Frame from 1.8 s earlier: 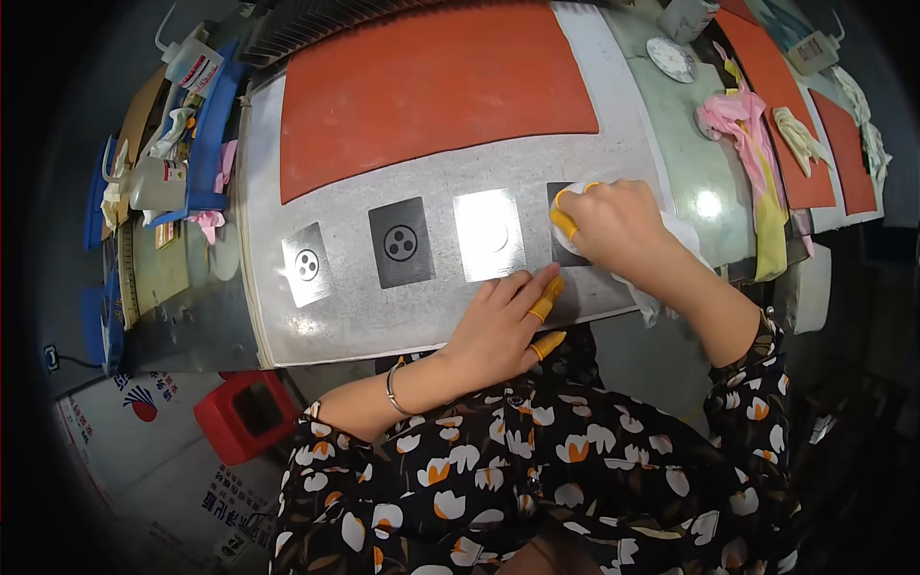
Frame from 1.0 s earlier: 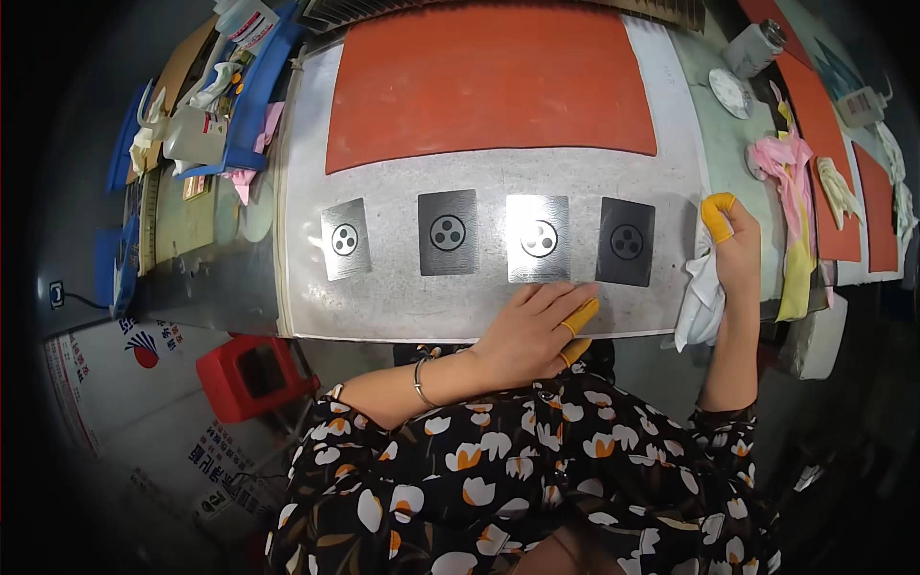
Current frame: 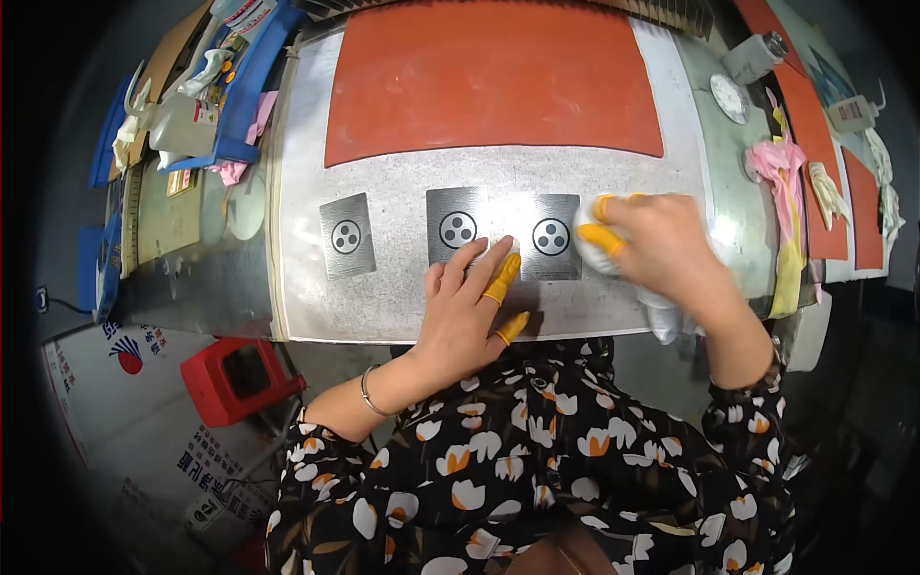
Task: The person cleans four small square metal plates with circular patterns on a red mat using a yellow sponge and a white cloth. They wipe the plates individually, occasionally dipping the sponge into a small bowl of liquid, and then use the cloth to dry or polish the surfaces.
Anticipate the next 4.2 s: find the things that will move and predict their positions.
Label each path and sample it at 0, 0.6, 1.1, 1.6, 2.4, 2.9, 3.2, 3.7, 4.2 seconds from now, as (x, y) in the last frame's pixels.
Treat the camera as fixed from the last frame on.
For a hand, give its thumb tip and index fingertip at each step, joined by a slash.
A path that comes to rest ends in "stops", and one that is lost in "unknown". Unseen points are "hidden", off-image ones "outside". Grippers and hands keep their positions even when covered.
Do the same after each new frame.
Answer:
white cloth with round pad: (632, 270) (607, 284) (610, 283) (649, 283) (629, 134) (757, 236) (735, 237) (711, 204) (692, 310)
left hand: (513, 319)/(510, 268) (511, 347)/(510, 298) (509, 343)/(498, 313) (513, 337)/(507, 291) (512, 336)/(516, 286) (428, 258)/(417, 208) (358, 159)/(354, 113) (363, 147)/(354, 97) (350, 263)/(335, 191)
right hand: (601, 228)/(614, 219) (562, 228)/(567, 224) (564, 223)/(569, 219) (603, 209)/(609, 203) (530, 201)/(536, 192) (732, 181)/(741, 174) (744, 187)/(731, 176) (750, 142)/(716, 141) (722, 252)/(708, 245)

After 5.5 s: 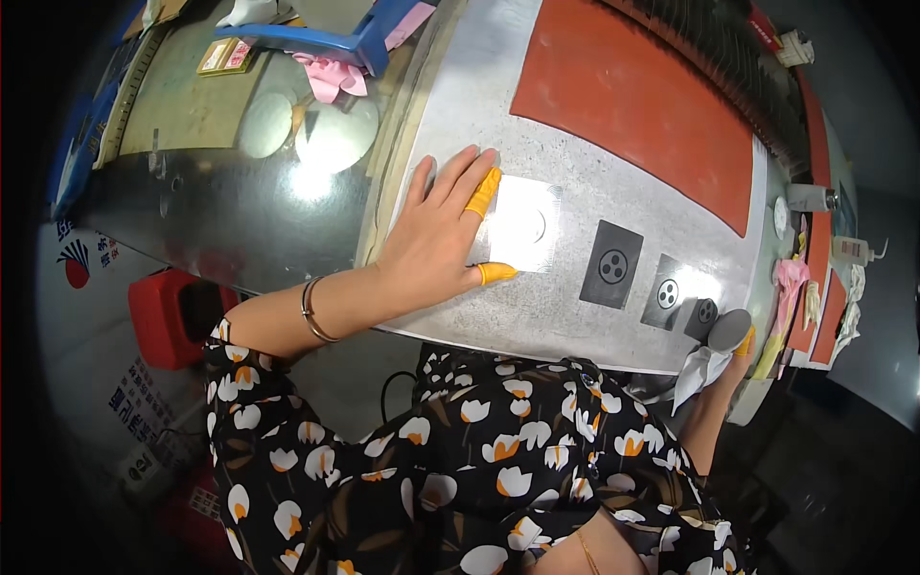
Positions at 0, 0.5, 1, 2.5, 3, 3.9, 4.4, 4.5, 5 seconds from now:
white cloth with round pad: (710, 359) (706, 357) (708, 358) outside (742, 428) (733, 393) (703, 339) (702, 329) (678, 362)
left hand: (496, 272)/(486, 179) (501, 270)/(476, 191) (484, 257)/(488, 159) outside (763, 318)/(785, 314) (787, 305)/(794, 296) (641, 373)/(668, 337) stops

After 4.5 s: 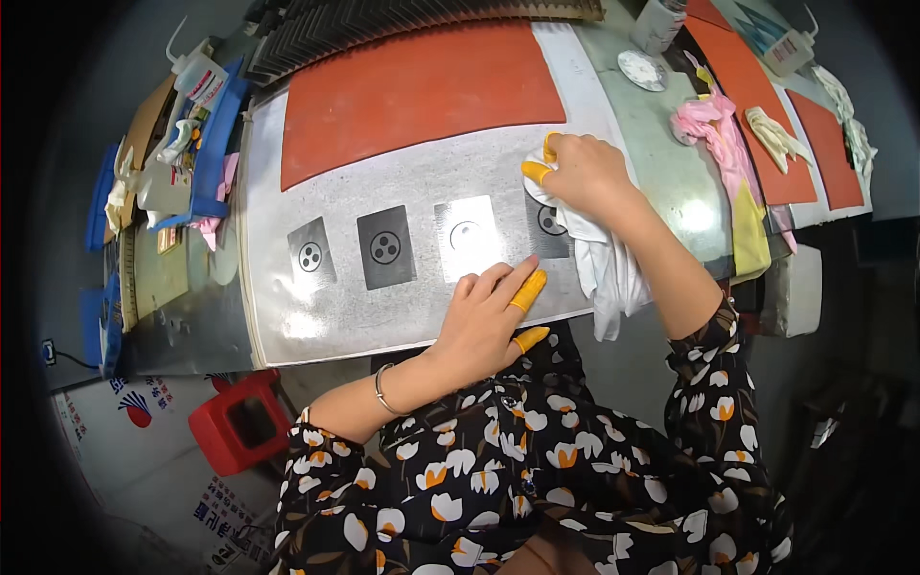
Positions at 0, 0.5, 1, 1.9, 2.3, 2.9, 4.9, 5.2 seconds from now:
white cloth with round pad: (598, 252) (583, 305) (527, 261) (459, 270) (458, 330) (387, 283) (422, 320) (575, 348)
left hand: (530, 336)/(532, 283) (519, 335)/(523, 290) (468, 341)/(464, 293) (399, 337)/(386, 299) (379, 338)/(368, 312) (339, 336)/(323, 310) (306, 316)/(296, 292) (307, 308)/(287, 283)
right hand: (533, 172)/(558, 164) (540, 254)/(569, 248) (453, 195)/(484, 179) (389, 209)/(415, 193) (400, 294)/(425, 277) (308, 241)/(334, 221) (339, 339)/(358, 317) (549, 315)/(561, 296)

